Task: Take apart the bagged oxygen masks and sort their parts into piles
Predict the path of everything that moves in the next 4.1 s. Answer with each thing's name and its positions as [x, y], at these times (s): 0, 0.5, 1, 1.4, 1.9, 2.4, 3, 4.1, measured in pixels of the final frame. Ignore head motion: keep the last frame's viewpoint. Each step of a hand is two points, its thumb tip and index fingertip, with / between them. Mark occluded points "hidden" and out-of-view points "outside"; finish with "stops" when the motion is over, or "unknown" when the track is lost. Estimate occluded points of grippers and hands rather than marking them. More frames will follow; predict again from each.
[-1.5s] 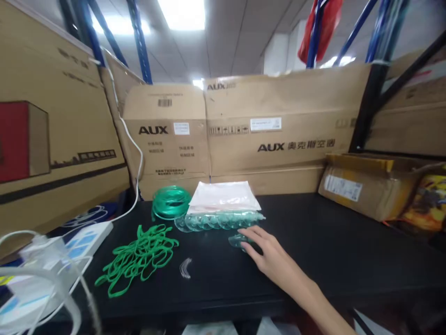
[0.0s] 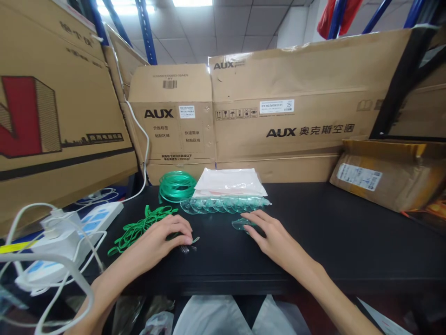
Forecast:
clear green oxygen mask: [242, 224] [243, 223] [245, 225] [248, 227] [247, 226] [248, 227] [246, 218] [250, 219]
curved metal nose clip: [195, 240] hidden hidden hidden hidden hidden hidden [239, 216]
left hand: [190, 235]/[189, 244] [232, 240]/[237, 242] [233, 228]/[237, 233] [237, 228]/[243, 232] [237, 224]/[239, 230] [238, 227]/[238, 224] [236, 208]/[230, 222] [242, 204]/[238, 223]
right hand: [247, 227]/[239, 215] [247, 227]/[239, 215] [246, 230]/[239, 219] [244, 230]/[239, 222] [242, 224]/[239, 218] [241, 226]/[235, 219] [243, 219]/[238, 208] [245, 222]/[235, 197]

